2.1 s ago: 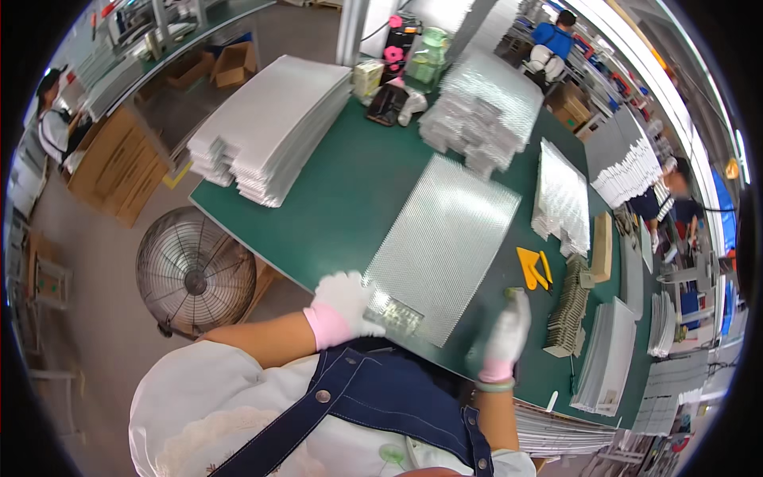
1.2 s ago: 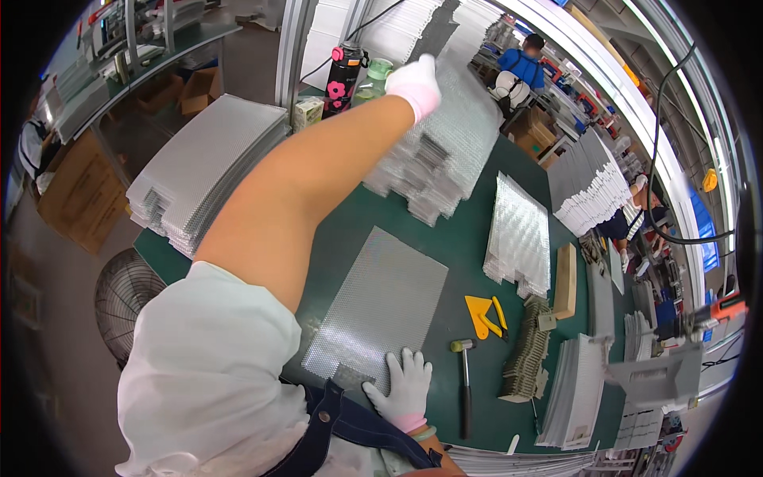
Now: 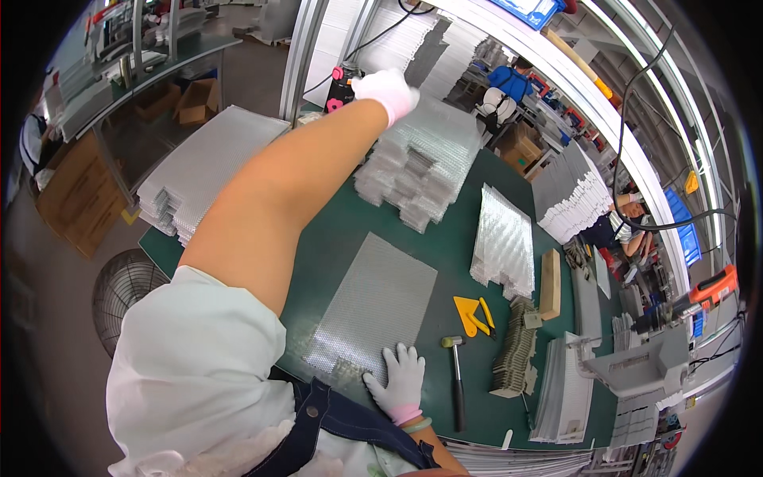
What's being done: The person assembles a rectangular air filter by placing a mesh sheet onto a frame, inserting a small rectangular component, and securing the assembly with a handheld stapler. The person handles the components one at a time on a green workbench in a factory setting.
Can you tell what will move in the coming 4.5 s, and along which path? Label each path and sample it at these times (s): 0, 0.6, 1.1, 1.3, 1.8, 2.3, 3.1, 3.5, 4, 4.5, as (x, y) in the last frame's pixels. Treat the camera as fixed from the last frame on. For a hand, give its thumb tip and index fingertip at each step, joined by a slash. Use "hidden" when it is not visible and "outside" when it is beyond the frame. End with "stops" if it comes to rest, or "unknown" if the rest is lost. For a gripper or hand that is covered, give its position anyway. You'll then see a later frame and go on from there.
notched metal mesh sheet: (423, 134) (426, 131) (416, 82) (473, 82) (463, 288) (444, 335) (375, 320) (376, 318) (379, 318) (381, 311)
left hand: (407, 99)/(392, 90) (421, 91)/(396, 91) (434, 61)/(430, 53) (413, 51)/(430, 42) (327, 336)/(348, 307) (342, 350)/(339, 336) (340, 327)/(324, 308) (340, 326)/(327, 308) (342, 326)/(357, 301) (362, 331)/(355, 298)
right hand: (367, 377)/(388, 351) (386, 336)/(400, 311) (361, 360)/(374, 335) (362, 357)/(374, 333) (482, 387)/(476, 368) (445, 397)/(462, 383) (394, 343)/(425, 333) (395, 342)/(429, 332) (397, 345)/(416, 324) (485, 252)/(500, 247)

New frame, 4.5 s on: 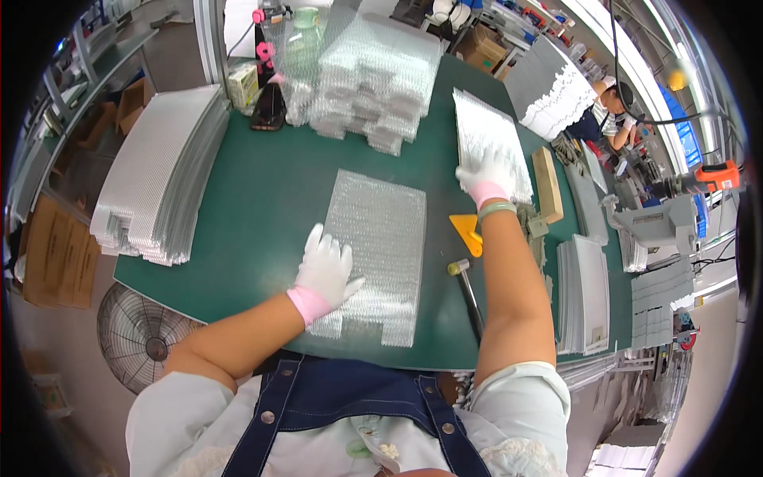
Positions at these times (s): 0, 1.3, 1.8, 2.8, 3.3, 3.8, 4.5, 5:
notched metal mesh sheet: (490, 141) (378, 249) (371, 253) (374, 251) (367, 259) (357, 267) (387, 244) (382, 251)
left hand: (360, 281)/(343, 248) (344, 267)/(312, 239) (341, 272)/(315, 255) (344, 304)/(329, 288) (339, 351)/(330, 340) (319, 343)/(333, 357) (349, 306)/(359, 333) (345, 317)/(357, 335)
right hand: (473, 163)/(489, 154) (404, 295)/(433, 273) (399, 297)/(425, 275) (388, 313)/(405, 307) (471, 315)/(474, 310) (510, 311)/(530, 305) (528, 308)/(533, 309) (380, 361)/(384, 350)

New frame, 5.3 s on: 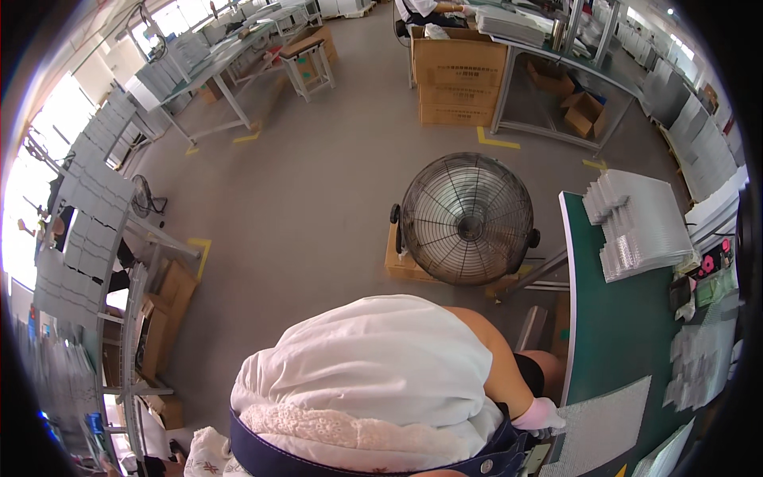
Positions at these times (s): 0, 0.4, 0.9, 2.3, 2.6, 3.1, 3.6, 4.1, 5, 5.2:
notched metal mesh sheet: (602, 429) (604, 425) (596, 427) (596, 434) (597, 431) (604, 432) (614, 422) (616, 422) (591, 436) (586, 438)
small gray-green plastic latch: (536, 457) (534, 453) (531, 448) (536, 444) (541, 447) (551, 447) hidden hidden (527, 460) (530, 459)
left hand: (563, 426)/(550, 433) (565, 425)/(547, 431) (550, 424)/(545, 426) (539, 426)/(530, 425) (537, 436)/(521, 429) (566, 448)/(583, 448) (562, 455)/(582, 452) (560, 463)/(580, 458) (545, 460)/(560, 465) (548, 457)/(564, 464)
right hand: (523, 431)/(523, 428) (529, 425)/(525, 419) (516, 464)/(518, 453) (533, 469)/(534, 456) (534, 473)/(532, 461) (549, 442)/(538, 434) (549, 407)/(538, 399) (547, 403)/(538, 394) (529, 467)/(521, 450) (532, 464)/(525, 451)

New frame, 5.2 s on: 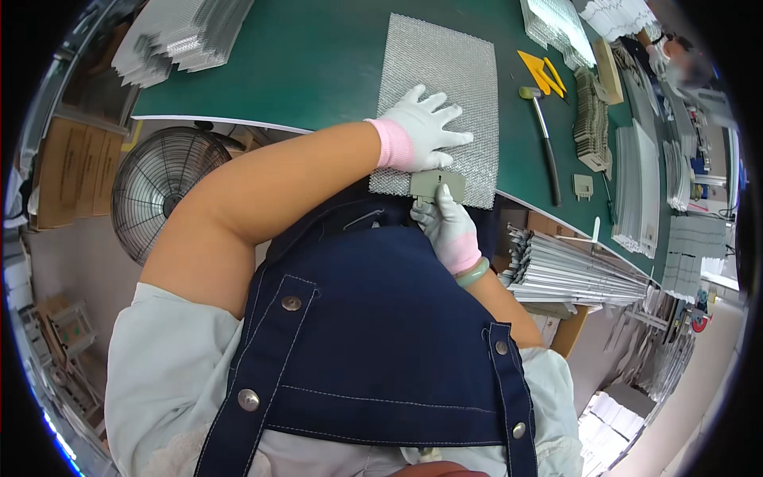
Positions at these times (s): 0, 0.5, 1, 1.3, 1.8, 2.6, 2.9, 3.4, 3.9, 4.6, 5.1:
notched metal mesh sheet: (439, 105) (441, 106) (479, 145) (497, 166) (486, 132) (443, 105) (438, 94) (437, 79) (445, 79) stops
small gray-green plastic latch: (438, 186) (440, 186) (505, 227) (527, 248) (494, 207) (427, 178) (425, 165) (428, 138) (434, 138) stops
bendable aluminum frame strip: hidden hidden hidden hidden hidden hidden hidden hidden (540, 304) (497, 263) (430, 244)
left hand: (446, 159)/(468, 137) (447, 159)/(471, 138) (429, 211)/(466, 176) (437, 178)/(469, 171) (414, 124)/(435, 100) (402, 110)/(378, 79) (407, 108)/(387, 78) (402, 99)/(395, 61) (399, 75)/(395, 32) outside/(380, 66) (378, 176)/(373, 160)
right hand: (446, 185)/(426, 188) (445, 185)/(425, 189) (530, 236)/(528, 235) (543, 242)/(535, 238) (517, 204)/(498, 189) (477, 187)/(473, 189) (479, 176)/(474, 181) (568, 245)/(577, 250) (537, 292)/(528, 294) (611, 295)/(608, 284) (510, 188)/(522, 163)

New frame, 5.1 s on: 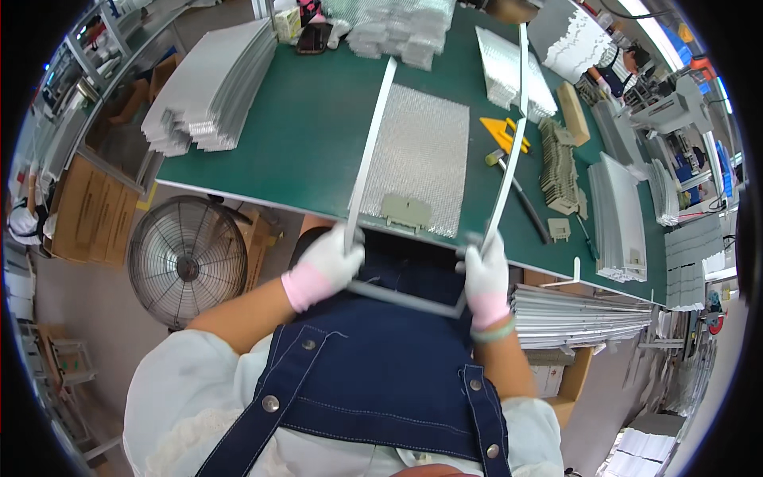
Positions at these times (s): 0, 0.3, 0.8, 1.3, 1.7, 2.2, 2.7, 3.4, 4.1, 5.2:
notched metal mesh sheet: (417, 157) (411, 166) (398, 193) (394, 191) (391, 192) (389, 196) (397, 182) (395, 197) (396, 201) (395, 217)
small gray-green plastic latch: (405, 211) (410, 229) (389, 260) (386, 259) (383, 260) (380, 260) (389, 245) (387, 258) (388, 259) (382, 289)
bendable aluminum frame strip: (405, 301) (399, 257) (384, 300) (376, 301) (375, 301) (370, 300) (381, 283) (382, 278) (383, 276) (376, 306)
left hand: (359, 244)/(355, 232) (356, 203)/(348, 194) (348, 253)/(347, 259) (334, 260)/(330, 265) (325, 253)/(328, 259) (326, 255)/(335, 250) (342, 232)/(346, 231) (347, 236)/(352, 232) (351, 232)/(361, 230) (344, 230)/(355, 224)
right hand: (475, 246)/(485, 222) (458, 213)/(470, 202) (441, 268)/(457, 252) (440, 267)/(450, 257) (435, 278)/(433, 282) (429, 277)/(427, 280) (442, 251)/(436, 252) (439, 252)/(434, 248) (436, 255)/(431, 250) (447, 249)/(437, 246)

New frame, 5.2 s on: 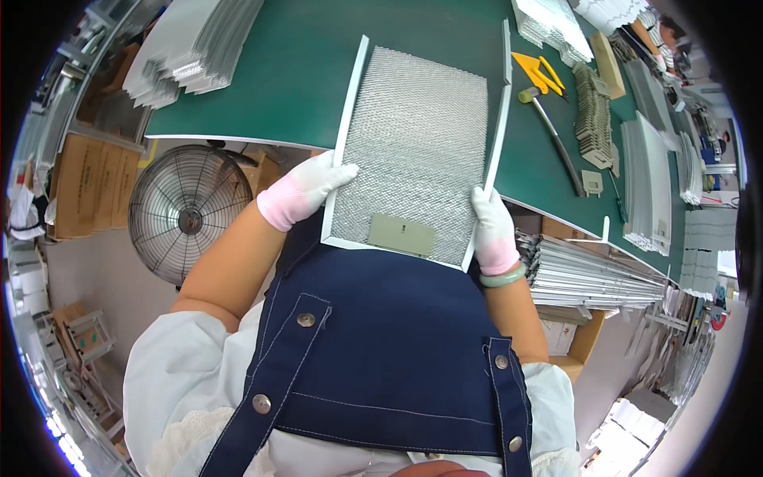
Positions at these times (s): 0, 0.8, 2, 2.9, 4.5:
notched metal mesh sheet: (415, 153) (433, 123) (496, 127) (457, 230) (440, 219)
small gray-green plastic latch: (401, 235) (404, 227) (552, 265) (557, 289) (559, 285)
bendable aluminum frame strip: (393, 254) (395, 249) (557, 280) (560, 314) (561, 311)
left hand: (357, 167)/(369, 160) (383, 103)/(385, 96) (393, 115)/(407, 94) (511, 172)/(497, 148) (460, 149)/(449, 131)
right hand: (474, 191)/(462, 186) (482, 195)/(479, 170) (593, 201)/(571, 157) (552, 190)/(572, 200) (509, 155)/(506, 153)

